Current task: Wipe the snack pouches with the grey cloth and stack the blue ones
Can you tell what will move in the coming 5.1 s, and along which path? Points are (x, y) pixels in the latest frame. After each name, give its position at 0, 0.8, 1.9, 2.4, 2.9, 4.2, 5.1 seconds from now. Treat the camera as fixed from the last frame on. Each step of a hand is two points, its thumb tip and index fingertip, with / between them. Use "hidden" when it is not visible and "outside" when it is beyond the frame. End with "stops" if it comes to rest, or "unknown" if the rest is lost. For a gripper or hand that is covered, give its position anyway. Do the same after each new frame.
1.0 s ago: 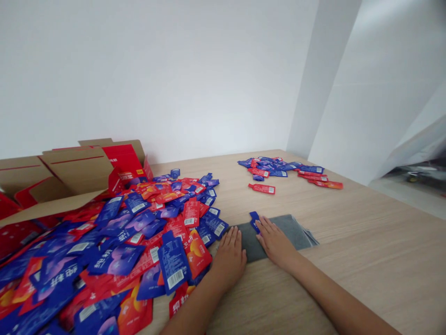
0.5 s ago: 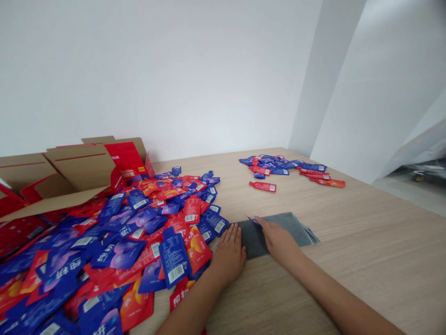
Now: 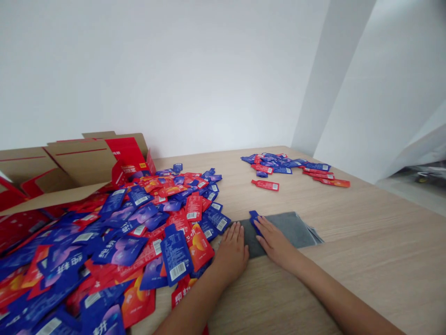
blue snack pouch: (256, 223) (259, 222) (254, 226) (262, 223) (258, 238) (248, 235) (255, 242)
right hand: (259, 234)/(253, 219) (265, 227)/(256, 215) (252, 245)/(243, 228) (269, 237)/(255, 221) (259, 234)/(252, 218) (254, 247)/(246, 232) (252, 246)/(246, 230)

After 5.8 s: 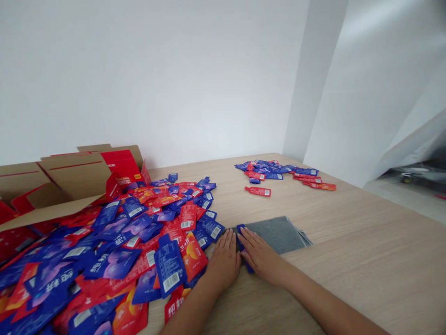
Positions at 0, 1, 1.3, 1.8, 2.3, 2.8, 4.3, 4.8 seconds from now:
blue snack pouch: (245, 246) (257, 236) (250, 251) (242, 237) (243, 238) (249, 238) (113, 233) (113, 233)
red snack pouch: (259, 192) (259, 192) (259, 192) (259, 192) (259, 192) (259, 192) (250, 198) (251, 239)
right hand: (243, 252)/(237, 236) (261, 231)/(253, 212) (249, 246)/(242, 229) (244, 249)/(239, 233) (244, 250)/(239, 233) (255, 250)/(250, 236) (253, 200)/(253, 200) (255, 227)/(250, 215)

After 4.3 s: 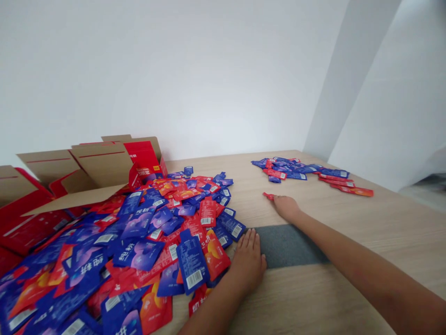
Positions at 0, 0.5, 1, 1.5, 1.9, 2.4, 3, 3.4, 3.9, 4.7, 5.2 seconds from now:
red snack pouch: (273, 198) (278, 243) (272, 229) (271, 236) (267, 238) (288, 242) (265, 247) (269, 245) (279, 242) (272, 237) (284, 235)
right hand: (275, 200)/(274, 200) (279, 229)/(273, 215) (269, 236)/(263, 223) (270, 245)/(262, 230) (267, 249)/(258, 233) (290, 234)/(278, 223) (267, 250)/(256, 234) (270, 250)/(258, 236) (277, 247)/(268, 234) (269, 250)/(260, 234) (290, 237)/(274, 220)

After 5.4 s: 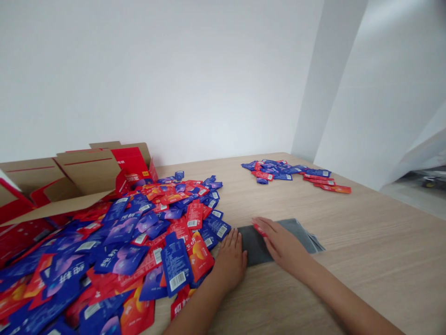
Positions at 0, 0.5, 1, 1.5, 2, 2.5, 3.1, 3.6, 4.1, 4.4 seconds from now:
red snack pouch: (261, 231) (253, 231) (254, 231) (263, 241) (207, 230) (78, 246) stops
right hand: (268, 238)/(252, 220) (252, 246)/(243, 232) (250, 245)/(243, 231) (263, 241)/(260, 224) (201, 227)/(197, 217) (228, 194)/(224, 187) (259, 187)/(260, 185) (261, 193)/(262, 189) (258, 186)/(260, 184) (260, 188)/(260, 184)

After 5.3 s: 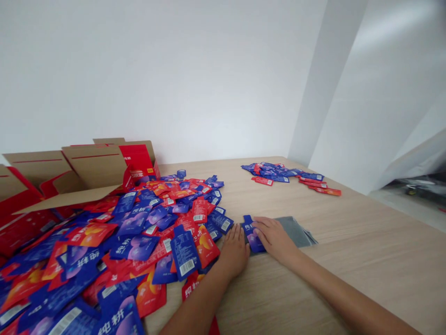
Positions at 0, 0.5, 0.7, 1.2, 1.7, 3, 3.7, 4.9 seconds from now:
blue snack pouch: (254, 234) (260, 231) (255, 234) (272, 227) (257, 227) (269, 234) (257, 237) (263, 233)
right hand: (257, 231)/(250, 227) (255, 233)/(251, 221) (253, 237)/(248, 225) (273, 225)/(267, 213) (257, 233)/(252, 223) (271, 230)/(268, 217) (254, 235)/(248, 223) (265, 226)/(258, 221)

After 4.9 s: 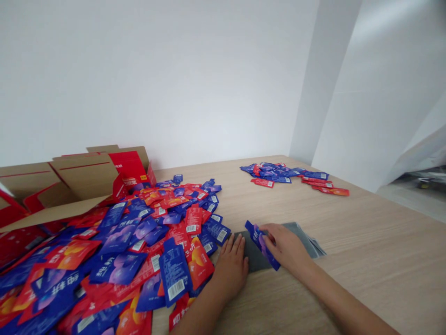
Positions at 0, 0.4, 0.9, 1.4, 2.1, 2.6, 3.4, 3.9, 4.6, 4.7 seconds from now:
blue snack pouch: (262, 245) (253, 264) (258, 252) (266, 248) (216, 231) (168, 222) (168, 222) hidden hidden hidden
left hand: (245, 258)/(245, 239) (244, 259)/(246, 240) (245, 256)/(245, 239) (246, 257)/(245, 239) (249, 258)/(246, 240) (248, 256)/(245, 239) (252, 267)/(248, 252) (252, 244)/(252, 243) (235, 170)/(235, 169) (237, 174)/(237, 172)
right hand: (264, 236)/(257, 231) (247, 261)/(240, 242) (254, 250)/(247, 235) (260, 244)/(259, 222) (208, 217)/(207, 205) (225, 210)/(222, 201) (280, 260)/(272, 244) (363, 250)/(358, 236) (362, 208)/(365, 208) (362, 210)/(366, 210)

